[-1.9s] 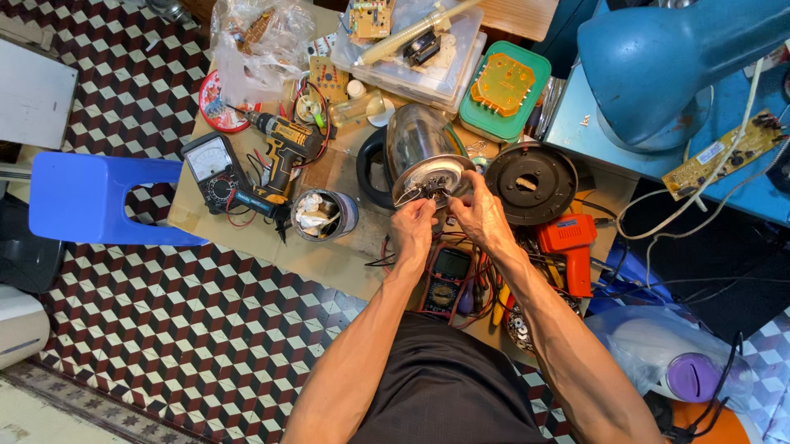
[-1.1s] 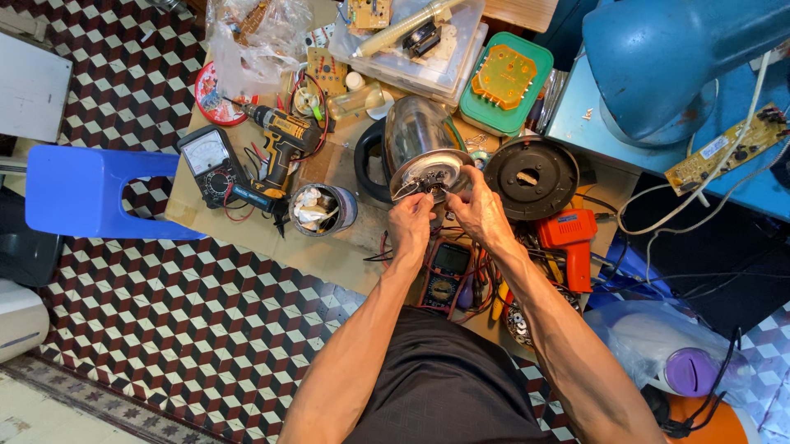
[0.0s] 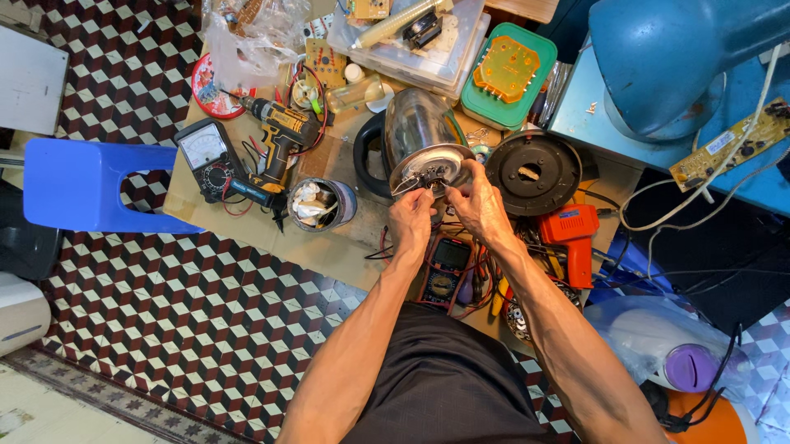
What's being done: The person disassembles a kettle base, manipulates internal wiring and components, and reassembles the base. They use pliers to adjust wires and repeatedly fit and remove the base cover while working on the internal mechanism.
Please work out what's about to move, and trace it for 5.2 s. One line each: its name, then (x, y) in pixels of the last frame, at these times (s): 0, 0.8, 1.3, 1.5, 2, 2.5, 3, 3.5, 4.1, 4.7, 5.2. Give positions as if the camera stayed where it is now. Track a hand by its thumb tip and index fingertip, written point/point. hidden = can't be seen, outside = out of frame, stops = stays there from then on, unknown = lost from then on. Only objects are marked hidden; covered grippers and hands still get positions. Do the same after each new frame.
stainless steel electric kettle: (420, 146) (420, 145) (419, 145) (419, 144) (420, 145) (420, 144) (421, 145) (421, 156) (415, 165) (421, 129) (428, 195)
left hand: (430, 191)/(429, 190) (430, 191)/(428, 190) (429, 190)/(430, 190) (429, 192)/(429, 190) (429, 191)/(429, 191) (429, 190)/(429, 191) (430, 192)/(430, 192) (484, 239)/(482, 232) (408, 175)/(406, 141) (369, 89)/(363, 102) (375, 163)/(372, 173)
right hand: (450, 189)/(465, 163) (450, 188)/(465, 162) (449, 189)/(464, 164) (450, 189)/(464, 163) (450, 189)/(463, 164) (450, 188)/(465, 162) (451, 189)/(466, 163) (505, 250)/(520, 238) (465, 285)/(480, 258) (467, 342)/(476, 333) (528, 253)/(535, 249)

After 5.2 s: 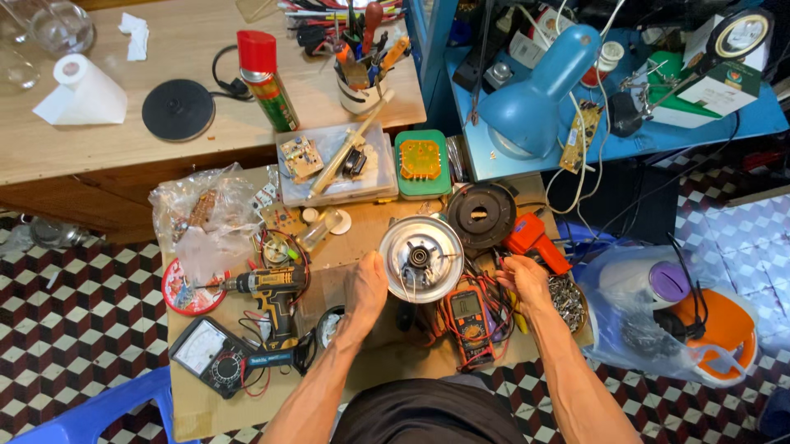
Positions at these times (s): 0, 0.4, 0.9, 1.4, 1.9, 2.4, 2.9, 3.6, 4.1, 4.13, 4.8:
stainless steel electric kettle: (420, 260) (427, 270) (399, 265) (422, 260) (433, 255) (438, 250) (437, 257) (440, 256) (433, 255) (433, 255) (439, 258)
round black kettle base cover: (480, 215) (480, 215) (480, 215) (495, 216) (488, 215) (501, 213) (524, 228) (483, 238) (465, 249) (465, 249) (479, 245)
left hand: (378, 256)/(377, 265) (393, 257)/(391, 258) (354, 270)/(365, 266) (393, 258)/(398, 270) (402, 253)/(402, 255) (405, 250)/(390, 233) (422, 216)/(436, 199) (453, 235)/(454, 212) (461, 238)/(452, 212) (461, 238)/(451, 211) (458, 235)/(460, 219)
right hand: (508, 260)/(509, 256) (476, 229)/(467, 226) (470, 222)/(446, 232) (508, 238)/(511, 238) (511, 228)/(519, 223) (526, 231)/(532, 226) (536, 256)/(545, 246) (473, 266)/(498, 242) (470, 252)/(489, 229) (470, 251)/(493, 226) (487, 245)/(492, 226)

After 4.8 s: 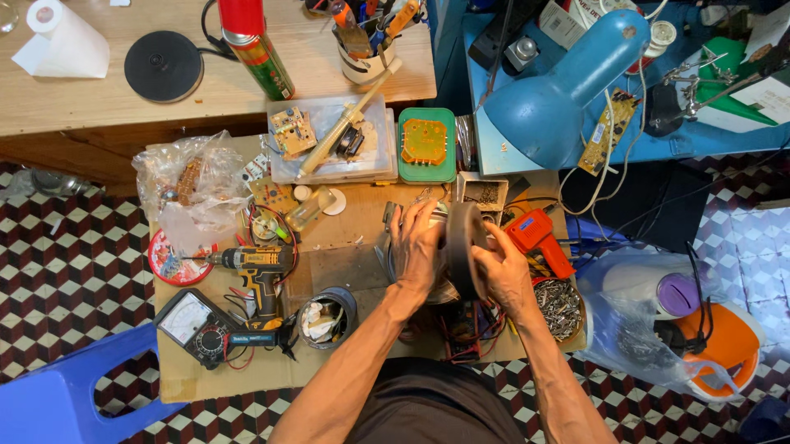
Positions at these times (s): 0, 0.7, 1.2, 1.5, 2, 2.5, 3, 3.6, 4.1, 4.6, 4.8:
stainless steel electric kettle: (422, 253) (421, 242) (418, 236) (417, 235) (415, 236) (410, 238) (413, 241) (408, 242) (416, 262) (418, 265) (423, 264)
round black kettle base cover: (465, 250) (507, 232) (499, 244) (492, 249) (492, 247) (455, 248) (449, 257) (436, 254) (432, 264) (432, 258) (432, 258)
left hand: (444, 234)/(448, 217) (471, 229)/(467, 228) (475, 226)/(469, 226) (473, 224)/(470, 224) (474, 224)/(470, 225) (469, 248)/(457, 230) (463, 259)/(458, 231) (429, 227)/(426, 200) (400, 255)/(405, 218) (427, 266)/(381, 230) (425, 251)/(386, 220)
right hand: (474, 250)/(483, 227) (499, 239)/(490, 228) (492, 248)/(497, 240) (489, 251)/(494, 242) (489, 249)/(491, 241) (466, 247)/(483, 226) (487, 239)/(483, 232) (480, 246)/(468, 239) stops

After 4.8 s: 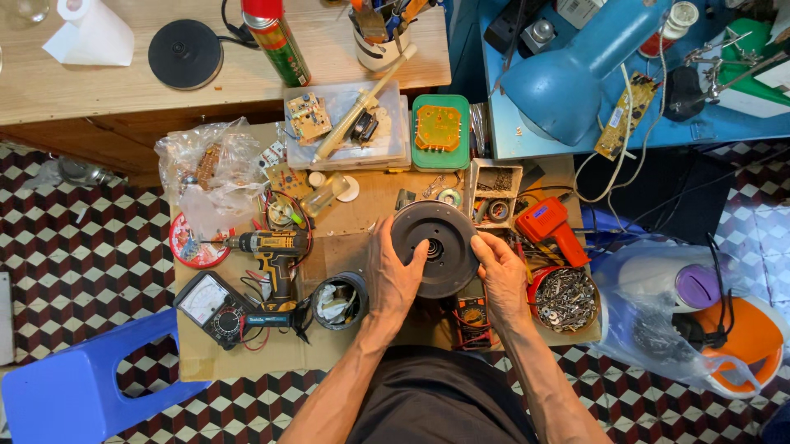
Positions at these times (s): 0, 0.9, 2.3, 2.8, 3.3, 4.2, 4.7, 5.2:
stainless steel electric kettle: (426, 257) (415, 259) (467, 255) (466, 254) (448, 256) (456, 262) (458, 259) (461, 252)
round black kettle base cover: (433, 249) (413, 252) (414, 238) (420, 235) (397, 230) (390, 233) (399, 234) (401, 231)
left hand: (426, 244)/(388, 214) (405, 245)/(381, 215) (418, 231)/(425, 223) (425, 254)/(419, 224) (394, 243)/(386, 224) (369, 243)/(359, 230) (392, 243)/(376, 224) (394, 239)/(384, 222)
right hand: (477, 241)/(470, 232) (456, 250)/(451, 224) (499, 266)/(516, 262) (491, 272)/(513, 270) (461, 244)/(466, 223) (420, 235)/(420, 235) (415, 238)/(409, 235) (410, 234)/(405, 231)

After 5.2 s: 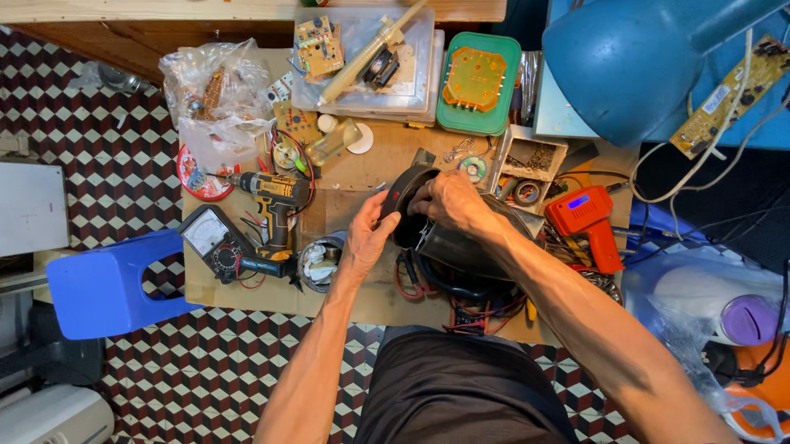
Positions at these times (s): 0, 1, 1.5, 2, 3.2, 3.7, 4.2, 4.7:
stainless steel electric kettle: (475, 244) (481, 251) (485, 251) (485, 252) (421, 233) (424, 229) (420, 223) (432, 225)
round black kettle base cover: (409, 206) (407, 224) (406, 211) (412, 207) (374, 199) (385, 180) (387, 167) (387, 126)
left hand: (397, 215)/(392, 191) (407, 203)/(397, 186) (407, 187)/(398, 173) (408, 221)/(390, 197) (376, 221)/(358, 192) (387, 196)/(372, 169) (391, 185)/(383, 150) (378, 185)/(371, 180)
right hand: (419, 210)/(415, 206) (423, 207)/(426, 203) (428, 205)/(427, 203) (430, 209)/(435, 204) (400, 208)/(401, 201) (401, 181)/(403, 175) (404, 184)/(410, 145) (426, 154)/(428, 137)

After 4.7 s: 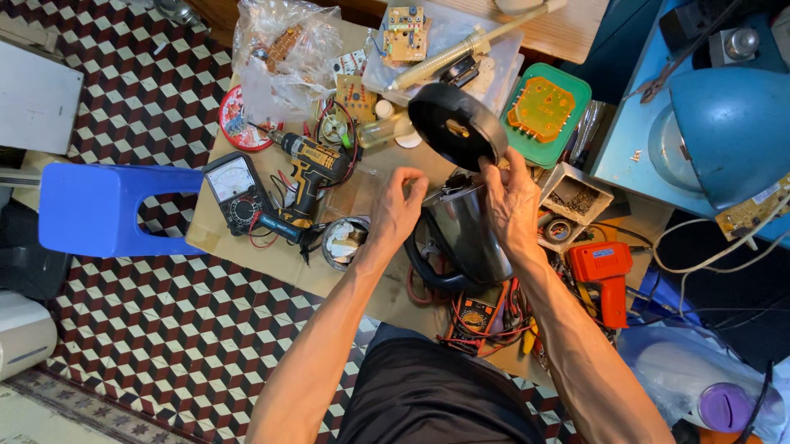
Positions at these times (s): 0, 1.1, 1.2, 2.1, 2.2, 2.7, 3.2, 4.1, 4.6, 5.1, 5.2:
stainless steel electric kettle: (467, 234) (464, 213) (467, 214) (473, 230) (473, 227) (489, 228) (492, 222) (490, 214) stops
round black kettle base cover: (458, 126) (566, 152) (581, 166) (579, 193) (573, 196) (561, 226) (544, 241) (614, 198) (612, 200) (599, 202) (589, 199)
left hand: (424, 180)/(416, 174) (441, 243)/(426, 216) (447, 245)/(437, 217) (512, 248)/(512, 239) (516, 244)/(515, 234) (537, 240)/(536, 231) (540, 230)/(539, 224) (540, 218)/(536, 215) (541, 211)/(535, 209) (539, 213)/(530, 211) (542, 216)/(531, 215)
right hand: (488, 164)/(493, 148) (548, 203)/(566, 184) (547, 213)/(560, 193) (563, 239)/(563, 220) (557, 240)/(564, 228) (576, 210)/(586, 200) (558, 198)/(552, 218) (565, 237)/(586, 219) (557, 228)/(575, 213) (550, 235)/(563, 221) (550, 234)/(569, 219)

